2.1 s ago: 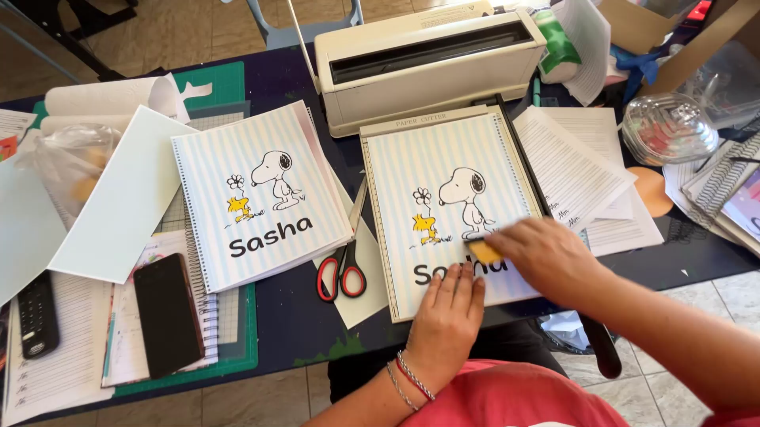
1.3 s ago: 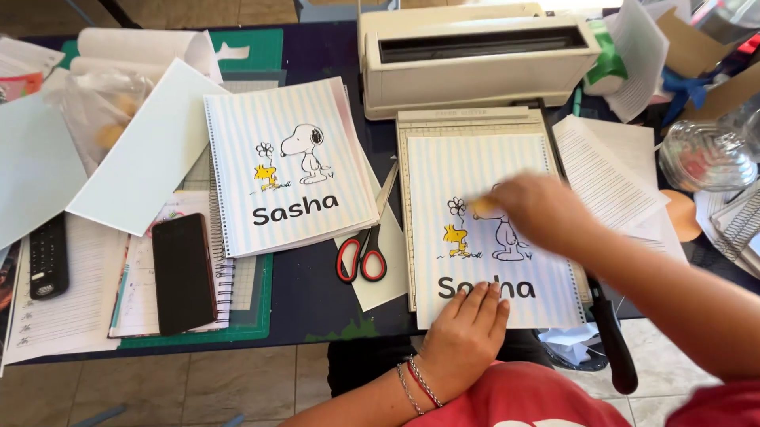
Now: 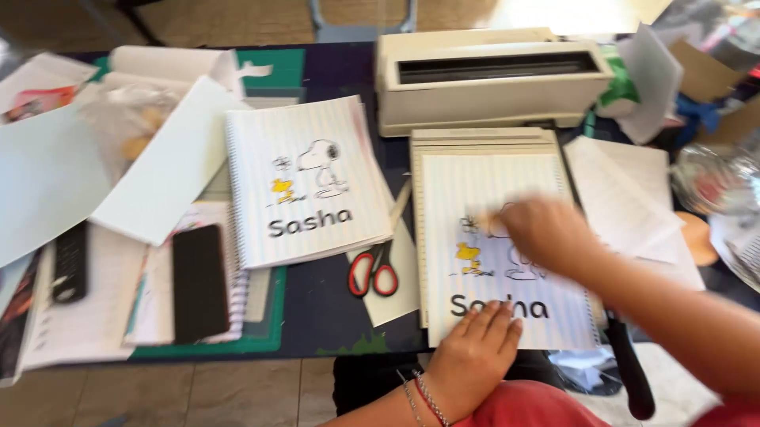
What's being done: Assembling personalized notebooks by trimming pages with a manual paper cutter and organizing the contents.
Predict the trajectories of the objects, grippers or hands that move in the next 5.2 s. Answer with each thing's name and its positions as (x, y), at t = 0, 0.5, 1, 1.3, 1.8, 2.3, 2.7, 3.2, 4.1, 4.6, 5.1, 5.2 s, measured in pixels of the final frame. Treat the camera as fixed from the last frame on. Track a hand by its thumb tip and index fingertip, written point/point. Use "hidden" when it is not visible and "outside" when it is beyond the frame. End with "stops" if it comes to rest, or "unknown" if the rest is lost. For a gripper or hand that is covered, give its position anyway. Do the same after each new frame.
striped Snoopy 'Sasha' cover sheet: (503, 249) (508, 248) (503, 247) (507, 248) (501, 235) (484, 230) (482, 228) (493, 229) (488, 245) (407, 243) (243, 244) (191, 254)
yellow squeegee: (484, 222) (517, 162) (527, 243) (514, 158) (501, 180) (511, 277) (522, 336) (427, 295) (564, 361) (554, 348) (474, 282) (432, 278)
left hand: (511, 337)/(518, 324) (513, 333)/(522, 320) (504, 338)/(519, 322) (505, 335)/(520, 320) (524, 271)/(507, 219) (521, 183)/(496, 156) (487, 157)/(477, 127) (468, 162)/(453, 154) (413, 310)/(405, 292) (360, 309)/(350, 285) (224, 360)/(217, 334) (187, 377)/(167, 347)
right hand: (515, 224)/(506, 225) (544, 162)/(529, 154) (556, 245)/(535, 227) (544, 159)/(535, 160) (528, 183)/(520, 181) (541, 278)/(519, 260) (552, 345)/(512, 320) (471, 307)/(443, 297) (564, 383)/(557, 362) (542, 372)/(542, 356) (456, 312)/(466, 281) (412, 312)/(413, 256)

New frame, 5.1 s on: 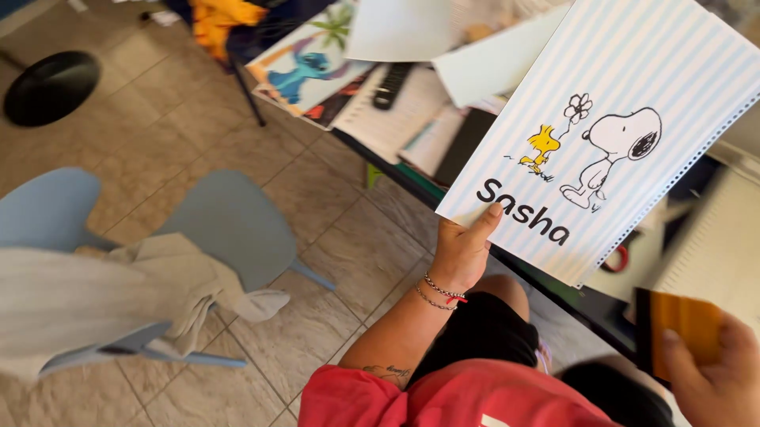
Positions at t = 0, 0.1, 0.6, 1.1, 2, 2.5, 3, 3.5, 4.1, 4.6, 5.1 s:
striped Snoopy 'Sasha' cover sheet: (597, 136) (565, 117) (530, 126) (687, 193) (736, 295) (726, 294) (752, 293) (749, 295) (742, 291) stops
yellow squeegee: (679, 332) (635, 296) (596, 265) (603, 253) (616, 232) stops
left hand: (499, 207)/(499, 189) (475, 197)/(470, 171) (462, 204)/(453, 165) (505, 207)/(505, 173) (635, 266)/(640, 231) (629, 264)/(624, 223) (676, 277)/(663, 230) outside outside outside outside
right hand: (669, 332)/(701, 318) (626, 299)/(665, 259) (545, 300)/(589, 244) outside outside outside outside outside outside outside outside

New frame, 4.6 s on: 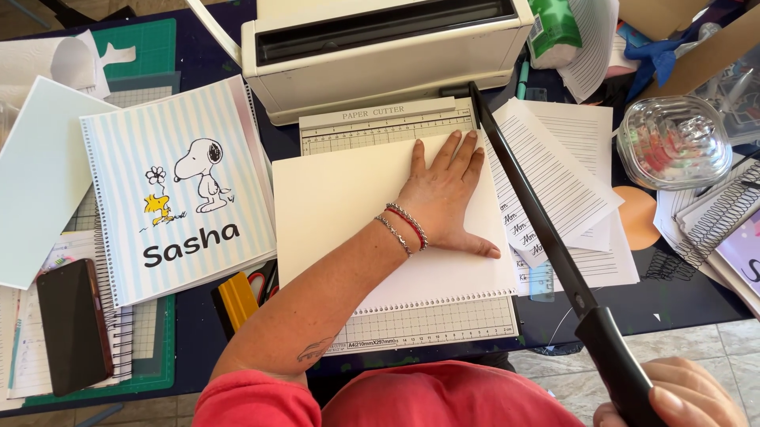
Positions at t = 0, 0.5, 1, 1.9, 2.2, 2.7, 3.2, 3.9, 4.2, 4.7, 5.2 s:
paper cutter blade arm with black handle: (617, 368) (599, 372) (595, 377) (599, 381) (596, 382) (598, 381) (597, 384) (600, 406) stops
left hand: (500, 259)/(479, 152) (501, 259)/(481, 151) (501, 258)/(480, 151) (499, 260)/(478, 150) (500, 260)/(479, 151) (500, 260)/(478, 150) (500, 259)/(479, 150) (496, 269)/(480, 152) (491, 271)/(479, 155) (484, 271)/(477, 149) (484, 272)/(479, 151)
right hand: (598, 398)/(657, 374) (591, 397)/(626, 381) (579, 413)/(618, 388) (587, 416)/(631, 392) (584, 420)/(629, 395) (590, 414)/(634, 393) (591, 421)/(635, 397) (527, 286)/(540, 268) (516, 244)/(517, 234) (597, 294)/(584, 287) (503, 320)/(519, 282)

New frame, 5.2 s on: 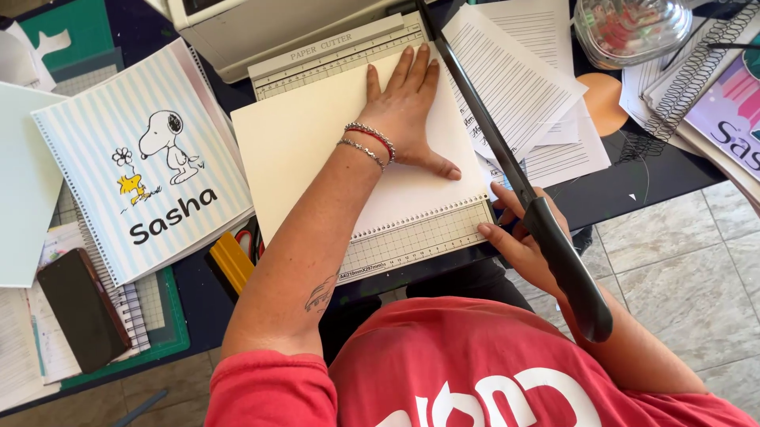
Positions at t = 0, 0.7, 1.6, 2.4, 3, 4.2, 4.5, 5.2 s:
paper cutter blade arm with black handle: (569, 268) (569, 268) (543, 233) (525, 245) (516, 248) (507, 239) stops
right hand: (485, 228)/(495, 187) (482, 228)/(493, 196) (524, 301)/(544, 229) (542, 283)/(534, 225) (514, 278)/(524, 228) (531, 284)/(515, 216) (532, 283)/(517, 219) (529, 284)/(515, 223)

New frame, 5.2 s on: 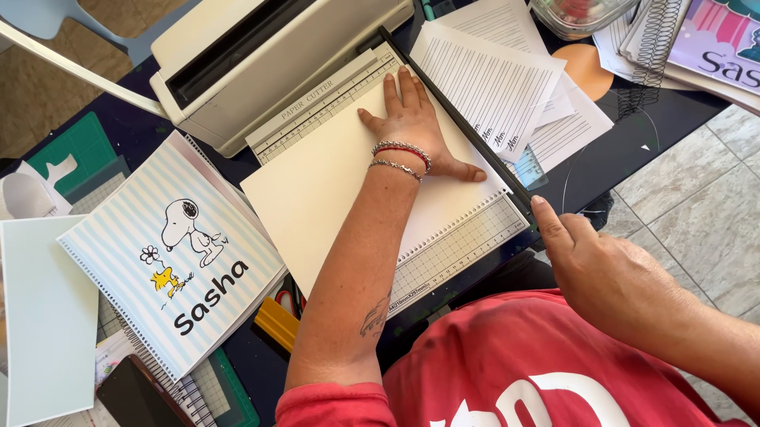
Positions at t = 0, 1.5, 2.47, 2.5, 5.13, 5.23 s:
striped Snoopy 'Sasha' cover sheet: (373, 187) (376, 183) (376, 197) (376, 197) hidden outside
paper cutter blade arm with black handle: (540, 225) (656, 188) outside stops
thin white paper offcut: hidden (582, 144) (572, 106) (551, 132) hidden (466, 207)
left hand: (487, 184)/(415, 80) (483, 175)/(415, 76) (483, 274)/(439, 178) (481, 287)/(438, 190) unknown
right hand: (578, 258)/(544, 203) (672, 288)/(663, 150) (545, 111)/(555, 83) (539, 136)/(542, 112) (510, 160)/(516, 135) (439, 214)/(428, 197)

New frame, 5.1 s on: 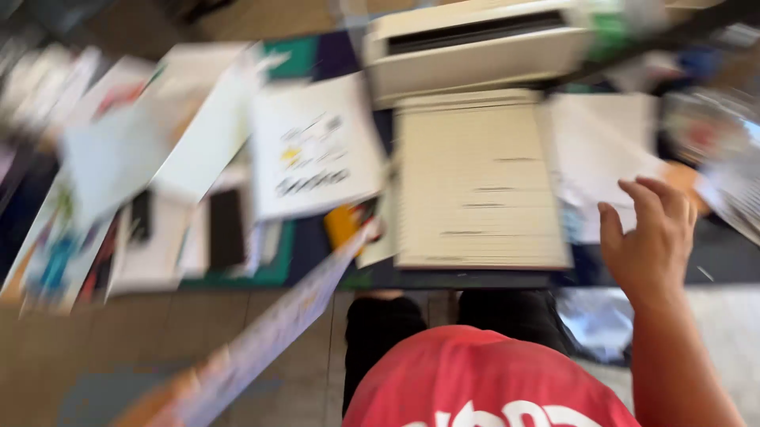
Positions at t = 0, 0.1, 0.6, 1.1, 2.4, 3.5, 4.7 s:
striped Snoopy 'Sasha' cover sheet: hidden (227, 361) (248, 353) (267, 341) (310, 295) (441, 301) (442, 305)
red and black scissors: (372, 221) (372, 221) (401, 201) (418, 202) (545, 205) (502, 118) (496, 125)
right hand: (604, 208)/(619, 189) (528, 212)/(527, 194) (380, 251)/(390, 234) (423, 219)/(428, 208) (575, 230)/(555, 190) (524, 153)/(484, 130) (516, 172)/(483, 130)

